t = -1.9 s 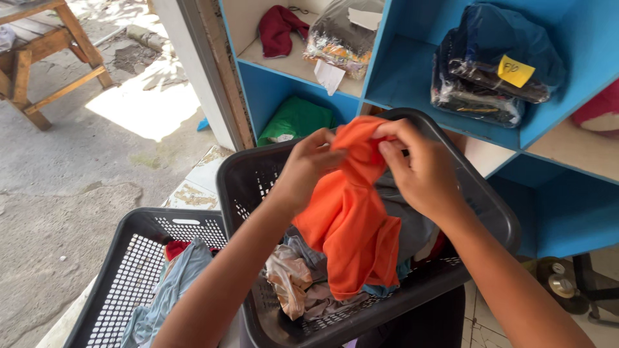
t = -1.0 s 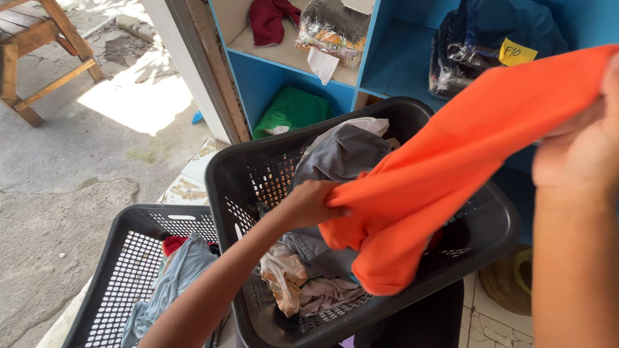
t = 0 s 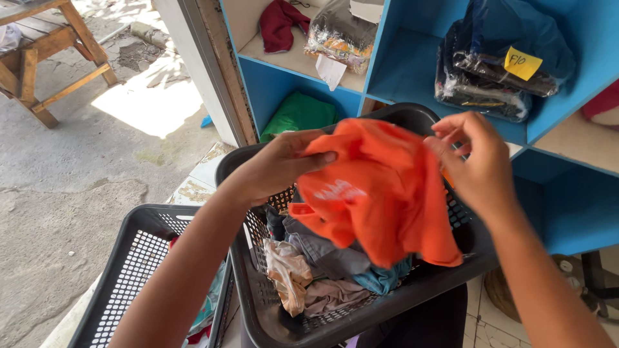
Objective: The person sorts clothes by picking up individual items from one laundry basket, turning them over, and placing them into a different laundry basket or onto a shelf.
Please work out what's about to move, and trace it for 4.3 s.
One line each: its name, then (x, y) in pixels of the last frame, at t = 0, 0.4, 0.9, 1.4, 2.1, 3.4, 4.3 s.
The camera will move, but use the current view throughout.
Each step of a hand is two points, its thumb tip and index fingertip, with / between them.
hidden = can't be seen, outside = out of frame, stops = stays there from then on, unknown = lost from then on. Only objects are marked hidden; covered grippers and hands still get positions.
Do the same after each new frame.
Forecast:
orange shirt: (377, 189) (348, 205) (347, 209) (359, 187) (375, 208) (356, 195) (345, 207)
left hand: (335, 159)/(343, 151) (338, 151)/(353, 140) (339, 151)/(352, 138) (307, 141)/(304, 122) (363, 171)/(347, 132) (334, 221)/(338, 199) (330, 199)/(333, 167)
right hand: (428, 138)/(439, 130) (361, 174)/(372, 176) (355, 212)/(345, 206) (467, 116)/(474, 114) (389, 139)/(388, 136) (384, 218)/(380, 207) (365, 208)/(370, 198)

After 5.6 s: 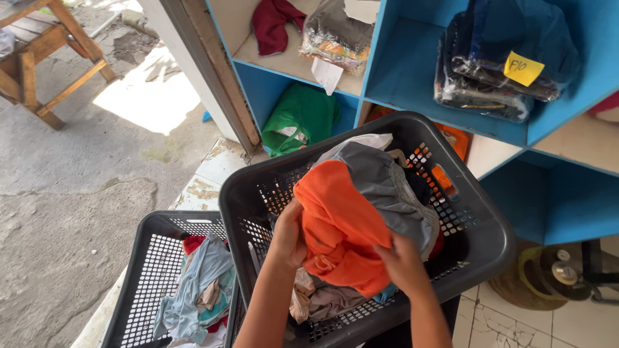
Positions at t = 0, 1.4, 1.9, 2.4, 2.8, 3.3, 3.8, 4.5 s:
orange shirt: (340, 229) (377, 251) (369, 213) (324, 227) (387, 251) (362, 237) (332, 212) (366, 198)
left hand: (303, 199)/(318, 193) (333, 220)/(323, 210) (296, 198)/(318, 195) (259, 181)/(292, 189) (359, 253)/(338, 219) (325, 193)/(346, 195) (310, 201)/(310, 164) (295, 239)/(292, 222)
right hand: (374, 244)/(370, 229) (411, 221)/(406, 211) (439, 186)/(455, 174) (377, 226)/(368, 225) (406, 205)/(393, 205) (371, 233)/(393, 193) (391, 191)/(383, 180) (464, 236)/(455, 224)

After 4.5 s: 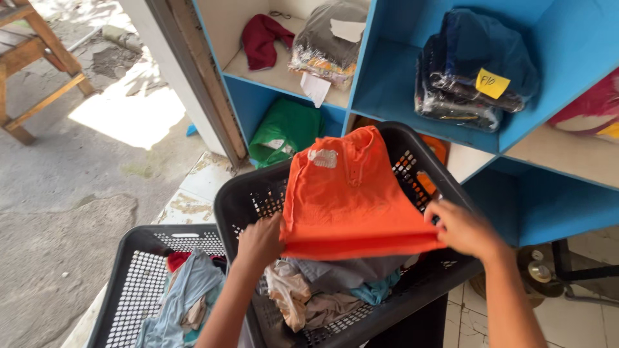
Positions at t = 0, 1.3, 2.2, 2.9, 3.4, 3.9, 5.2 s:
orange shirt: (348, 198) (354, 200) (347, 223) (326, 256) (331, 244) (355, 249) (356, 241)
left hand: (281, 241)/(277, 224) (330, 229)/(334, 223) (315, 251)/(314, 218) (305, 240)/(313, 224) (291, 210)/(283, 190) (324, 224)/(331, 226) (333, 209)/(338, 190)
right hand: (440, 231)/(431, 221) (371, 225)/(373, 212) (377, 236)/(369, 228) (339, 244)/(337, 226) (363, 217)/(361, 221) (365, 212)/(371, 202) (390, 218)/(431, 178)

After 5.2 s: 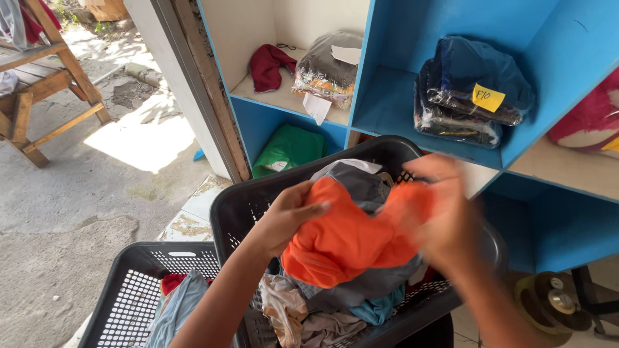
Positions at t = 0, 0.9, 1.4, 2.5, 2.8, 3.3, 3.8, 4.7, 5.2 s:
orange shirt: (353, 234) (367, 198) (329, 226) (378, 239) (391, 212) (355, 235) (411, 207) (331, 215) (336, 205)
left hand: (330, 204)/(336, 189) (302, 191)/(316, 186) (328, 200)/(333, 184) (368, 221)/(349, 200) (298, 168)/(295, 165) (336, 129)/(355, 133) (362, 224)/(351, 180) (313, 129)/(322, 132) (304, 134)/(309, 114)
right hand: (384, 206)/(422, 165) (397, 179)/(408, 150) (353, 211)/(349, 194) (419, 163)/(403, 171) (449, 153)/(440, 165) (353, 224)/(367, 206) (471, 147)/(457, 121) (334, 230)/(342, 221) (356, 192)/(364, 174)

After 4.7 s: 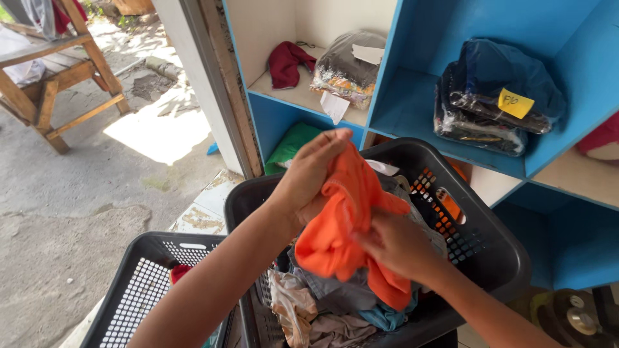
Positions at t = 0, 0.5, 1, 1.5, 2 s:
orange shirt: (350, 220) (358, 210) (347, 184) (350, 175) (363, 162)
left hand: (340, 131)/(349, 136) (333, 135)/(338, 116) (289, 112)/(282, 93) (267, 106)/(263, 97) (260, 90)/(270, 72)
right hand: (351, 237)/(360, 229) (379, 198)/(388, 181) (399, 163)/(387, 159) (447, 163)/(467, 133) (487, 110)/(480, 98)

